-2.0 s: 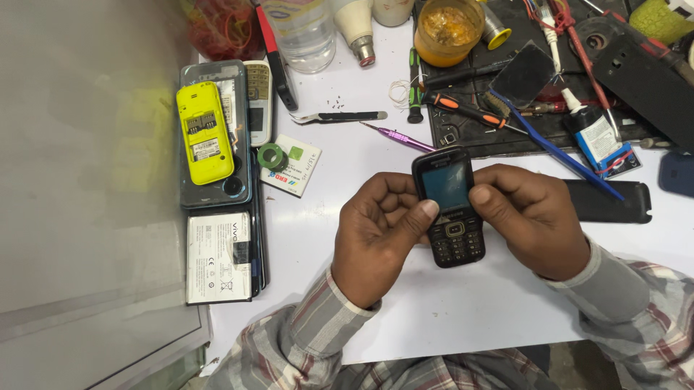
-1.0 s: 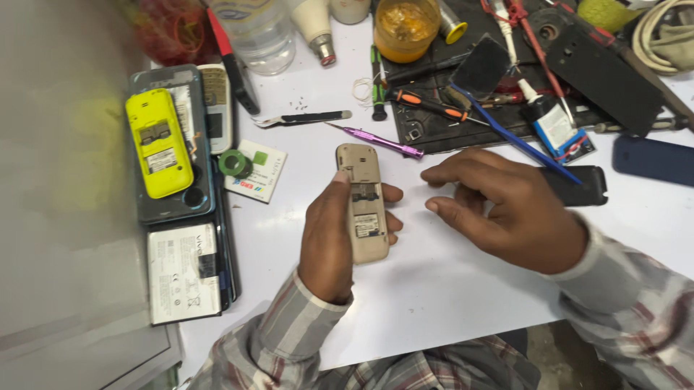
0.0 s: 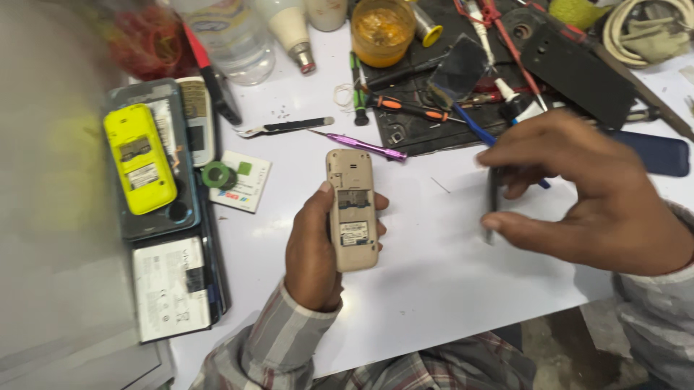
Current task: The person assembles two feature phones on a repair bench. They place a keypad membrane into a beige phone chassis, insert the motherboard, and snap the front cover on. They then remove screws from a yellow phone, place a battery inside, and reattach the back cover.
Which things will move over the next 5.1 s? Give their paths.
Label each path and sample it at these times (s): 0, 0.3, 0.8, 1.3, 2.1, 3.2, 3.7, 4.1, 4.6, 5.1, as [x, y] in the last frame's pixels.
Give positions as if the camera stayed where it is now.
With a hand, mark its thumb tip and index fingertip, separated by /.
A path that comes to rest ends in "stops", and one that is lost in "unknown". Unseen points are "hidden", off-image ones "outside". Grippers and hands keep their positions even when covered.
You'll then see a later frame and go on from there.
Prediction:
black and beige keypad phone: [352, 209] [352, 201] [358, 194] [357, 188] [376, 206] [397, 217] [392, 206] [414, 213] [390, 194] [402, 187]
black phone back cover: [493, 197] [458, 159] [392, 178] [368, 183] [381, 204] [400, 211] [394, 205] [416, 207] [392, 188] hidden
left hand: [321, 188]/[366, 184] [320, 182]/[362, 169] [339, 186]/[367, 168] [358, 193]/[369, 162] [350, 187]/[354, 164] [374, 205]/[388, 184] [354, 185]/[369, 175] [374, 206]/[380, 173] [346, 188]/[352, 170] [349, 188]/[357, 169]
right hand: [496, 224]/[489, 160] [495, 185]/[524, 127] [426, 225]/[445, 185] [398, 246]/[397, 189] [414, 241]/[412, 216] [419, 229]/[411, 204] [429, 209]/[413, 198] [448, 168]/[417, 203] [466, 201]/[422, 172] [469, 173]/[433, 168]

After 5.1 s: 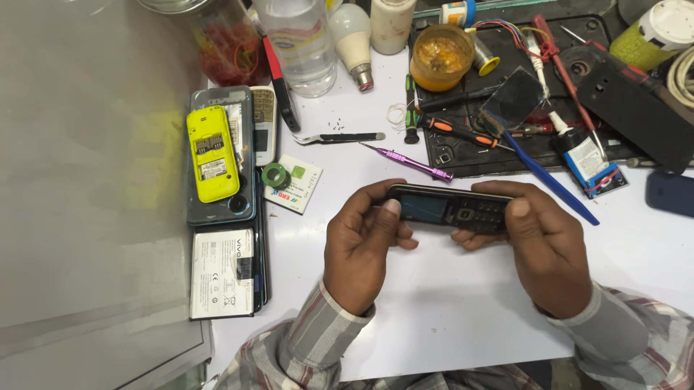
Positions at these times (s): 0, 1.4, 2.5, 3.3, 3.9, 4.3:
black and beige keypad phone: [449, 209] outside [586, 1] [586, 1] hidden hidden
yellow-backed keypad phone: [213, 153] [213, 153] [213, 153] [223, 142] [395, 190] [375, 180]
left hand: [392, 204]/[401, 187] [416, 220]/[411, 202] [393, 203]/[378, 178] [246, 162]/[200, 134] [406, 213]/[397, 186] [390, 225]/[375, 168]
right hand: [514, 203]/[476, 194] [589, 27]/outside [461, 216]/[456, 182] [437, 248]/[428, 233] [454, 218]/[456, 217] [467, 198]/[468, 181]

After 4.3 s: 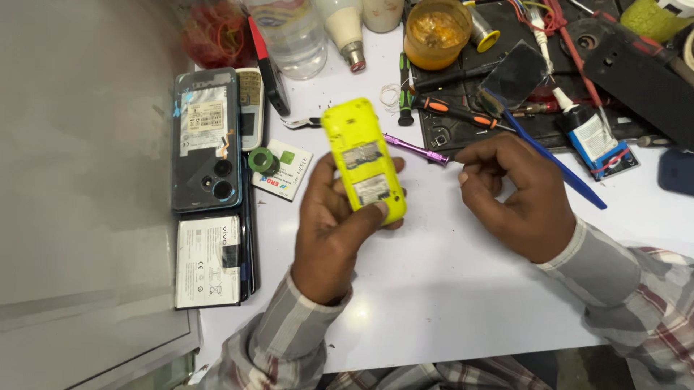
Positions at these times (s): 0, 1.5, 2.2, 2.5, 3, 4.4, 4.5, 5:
yellow-backed keypad phone: [364, 163] [389, 191] [390, 197] [379, 204] [377, 205] [402, 191] [401, 193] [359, 196]
purple precision screwdriver: [411, 147] [430, 123] [434, 128] [434, 129] [428, 132] stops
left hand: [381, 210]/[367, 151] [397, 212]/[400, 177] [385, 208]/[395, 167] [370, 186]/[400, 169] [351, 171]/[397, 166] [393, 190]/[388, 170] [389, 186]/[389, 166] [329, 163]/[378, 167]
right hand: [465, 182]/[466, 163] [464, 126]/[467, 121] [462, 124]/[466, 123] [457, 136]/[465, 128] [447, 163]/[452, 163] [418, 223]/[415, 189] [419, 229]/[415, 193] [404, 137]/[398, 122]

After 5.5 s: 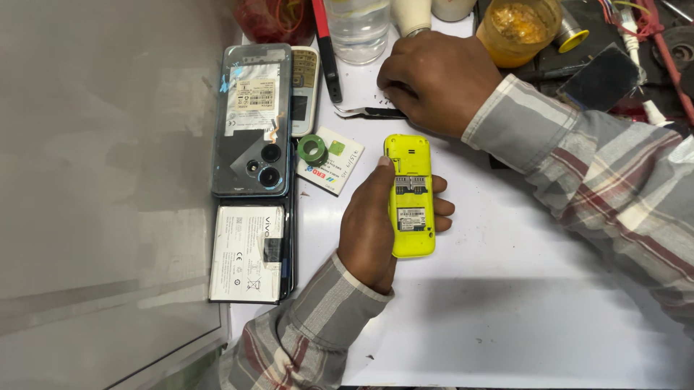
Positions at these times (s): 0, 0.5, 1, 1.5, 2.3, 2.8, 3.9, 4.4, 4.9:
yellow-backed keypad phone: [410, 195] [436, 208] [456, 222] [454, 220] [480, 215] [480, 215] [450, 220] stops
left hand: [380, 162]/[424, 163] [426, 170]/[441, 169] [469, 239]/[461, 192] [463, 247]/[460, 192] [481, 221]/[479, 221] [478, 212]/[482, 213] [450, 250]/[448, 192] [447, 246]/[447, 193] [438, 248]/[446, 202]
right hand: [391, 93]/[391, 87] [461, 88]/[479, 83] [518, 183]/[509, 170] [536, 171]/[534, 192] [496, 223]/[496, 204] [502, 223]/[506, 203] [514, 228]/[509, 210] [516, 223]/[506, 207] [559, 140]/[562, 129]

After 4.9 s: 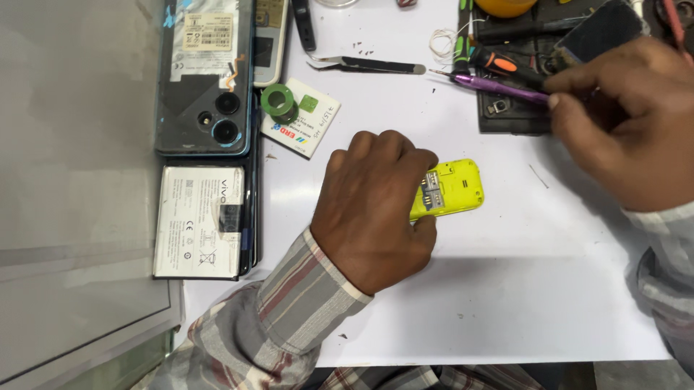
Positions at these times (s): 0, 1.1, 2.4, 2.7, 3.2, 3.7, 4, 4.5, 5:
yellow-backed keypad phone: [433, 191] [452, 195] [435, 192] [435, 191] [454, 191] [455, 192] [443, 190] stops
purple precision screwdriver: [504, 90] [572, 159] [559, 155] [557, 156] [552, 172] [543, 175] [534, 168] [511, 185] [494, 195]
left hand: [419, 219]/[429, 168] [450, 169]/[461, 145] [450, 217]/[440, 167] [448, 214]/[440, 164] [490, 199]/[493, 178] [493, 202]/[492, 175] [455, 208]/[453, 165] stops
right hand: [553, 101]/[556, 89] [571, 168]/[590, 134] [511, 184]/[517, 170] [508, 189]/[518, 169] [485, 187]/[523, 181] [552, 179]/[543, 152] [553, 175]/[542, 144] [530, 175]/[573, 153] [544, 184]/[541, 168]

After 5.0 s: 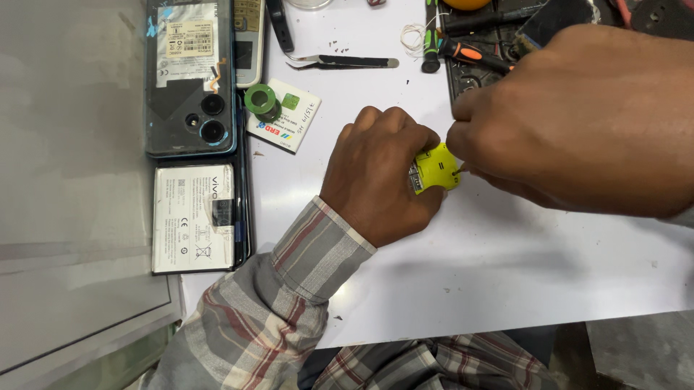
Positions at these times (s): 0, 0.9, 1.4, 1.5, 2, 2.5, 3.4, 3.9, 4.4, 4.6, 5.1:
left hand: [436, 190]/[429, 153] [436, 189]/[428, 152] [437, 190]/[431, 153] [437, 191]/[429, 156] [436, 190]/[431, 154] [437, 190]/[431, 154] [433, 190]/[431, 149] [435, 188]/[425, 117] [431, 184]/[427, 114] [429, 183]/[427, 116] [430, 186]/[430, 151]
right hand: [511, 159]/[509, 145] [511, 152]/[505, 149] [517, 152]/[486, 137] [512, 149]/[486, 138] [499, 169]/[502, 152] [515, 152]/[518, 148] [510, 155]/[511, 156] [509, 157]/[503, 156] [500, 163]/[490, 159] [501, 170]/[498, 165] [487, 170]/[478, 165]

